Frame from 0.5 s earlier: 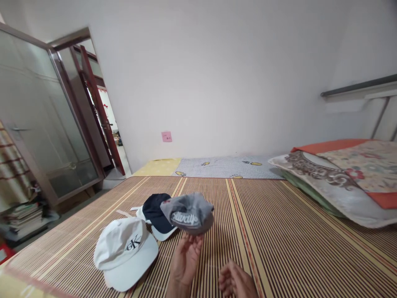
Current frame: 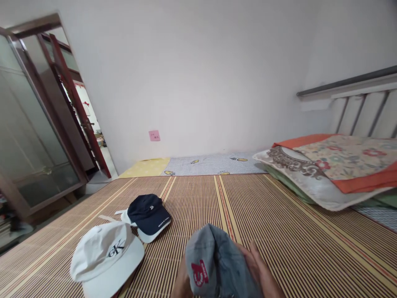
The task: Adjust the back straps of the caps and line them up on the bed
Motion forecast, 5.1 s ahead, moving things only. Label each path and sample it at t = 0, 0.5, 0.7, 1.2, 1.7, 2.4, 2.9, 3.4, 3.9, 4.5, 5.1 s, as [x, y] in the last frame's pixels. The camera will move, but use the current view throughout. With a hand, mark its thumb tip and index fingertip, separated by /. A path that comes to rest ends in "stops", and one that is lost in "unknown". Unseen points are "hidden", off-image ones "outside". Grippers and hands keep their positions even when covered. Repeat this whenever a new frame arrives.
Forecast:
gray baseball cap: [218, 265] [207, 280] [213, 276] [217, 277] [223, 285] [218, 288] [213, 276] [218, 265] [214, 259] [214, 260] [215, 262]
right hand: [247, 245]/[229, 245] [222, 261]/[219, 260] [234, 251]/[230, 250] [238, 263]/[238, 261] [239, 270]/[240, 266] [234, 270]/[229, 256] [221, 238]/[217, 234] [216, 225]/[218, 236] [211, 231]/[214, 245] [212, 231]/[216, 245] [209, 235]/[217, 246]

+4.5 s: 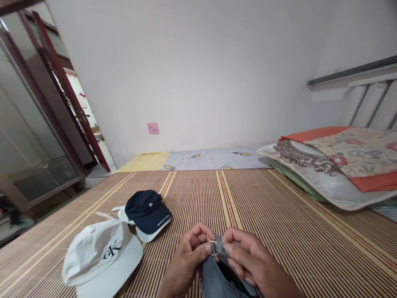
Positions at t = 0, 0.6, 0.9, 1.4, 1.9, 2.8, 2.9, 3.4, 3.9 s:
gray baseball cap: [223, 277] [225, 279] [224, 281] [228, 282] [230, 279] [236, 280] [237, 281] [241, 284] [244, 286]
left hand: [213, 245]/[212, 242] [214, 243]/[211, 243] [218, 246]/[214, 248] [222, 247]/[218, 246] [219, 244]/[218, 250] [218, 244]/[217, 247] [220, 247]/[219, 251] [222, 253]/[223, 261] [224, 253]/[224, 256]
right hand: [220, 240]/[224, 255] [216, 243]/[225, 255] [218, 246]/[226, 259] [221, 242]/[225, 252] [226, 235]/[223, 242] [230, 246]/[229, 249] [230, 246]/[229, 250] [231, 250]/[234, 258] [230, 249]/[236, 255]

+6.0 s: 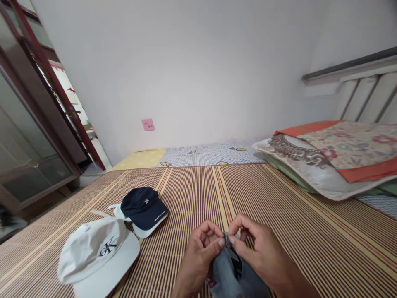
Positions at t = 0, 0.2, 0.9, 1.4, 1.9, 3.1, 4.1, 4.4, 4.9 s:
gray baseball cap: [234, 274] [235, 273] [237, 275] [239, 276] [239, 277] [238, 278] [241, 280] stops
left hand: [228, 240]/[220, 237] [230, 241]/[221, 236] [238, 247]/[228, 240] [239, 249]/[229, 242] [237, 240]/[229, 242] [229, 237]/[227, 241] [230, 238]/[224, 243] [231, 239]/[225, 246] [228, 249]/[221, 250]
right hand: [232, 236]/[232, 240] [234, 233]/[234, 238] [243, 238]/[238, 244] [239, 237]/[234, 243] [240, 242]/[232, 243] [231, 239]/[228, 243] [237, 252]/[231, 245] stops

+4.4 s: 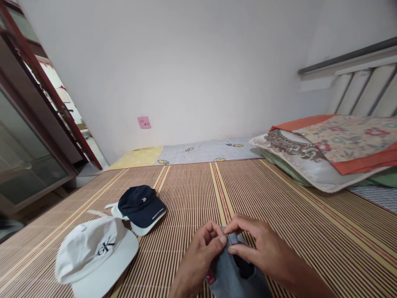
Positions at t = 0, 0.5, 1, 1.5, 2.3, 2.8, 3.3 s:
gray baseball cap: [236, 273] [235, 274] [234, 274] [235, 269] [226, 263] [236, 269] [228, 255]
left hand: [227, 234]/[221, 241] [225, 244]/[217, 245] [223, 238]/[221, 245] [218, 239]/[218, 246] [199, 238]/[203, 246] [191, 262]/[198, 266] [192, 222]/[202, 232]
right hand: [234, 248]/[227, 242] [233, 249]/[227, 242] [231, 251]/[222, 240] [229, 239]/[225, 238] [241, 239]/[242, 242] [259, 236]/[242, 232] [238, 211]/[230, 202]

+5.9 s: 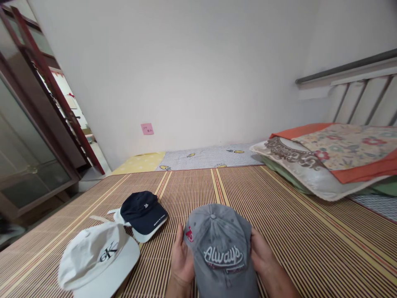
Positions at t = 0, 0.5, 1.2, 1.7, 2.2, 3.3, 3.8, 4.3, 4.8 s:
gray baseball cap: [221, 252] [226, 256] [225, 253] [225, 252] [224, 252] [233, 244] [234, 244] [239, 219] [242, 200]
left hand: [185, 222]/[200, 224] [195, 224]/[204, 226] [197, 229]/[192, 227] [196, 228]/[195, 228] [193, 229]/[192, 231] [210, 246]/[205, 251] [201, 236]/[197, 245] [200, 234]/[197, 244] [203, 237]/[198, 246]
right hand: [236, 222]/[226, 217] [238, 222]/[231, 221] [245, 224]/[244, 222] [235, 224]/[231, 222] [222, 228]/[216, 231] [239, 211]/[237, 211] unknown

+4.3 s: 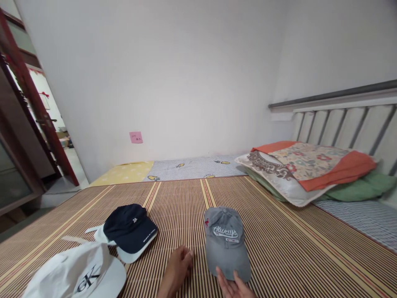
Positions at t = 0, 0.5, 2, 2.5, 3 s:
gray baseball cap: [230, 229] [232, 209] [233, 192] stops

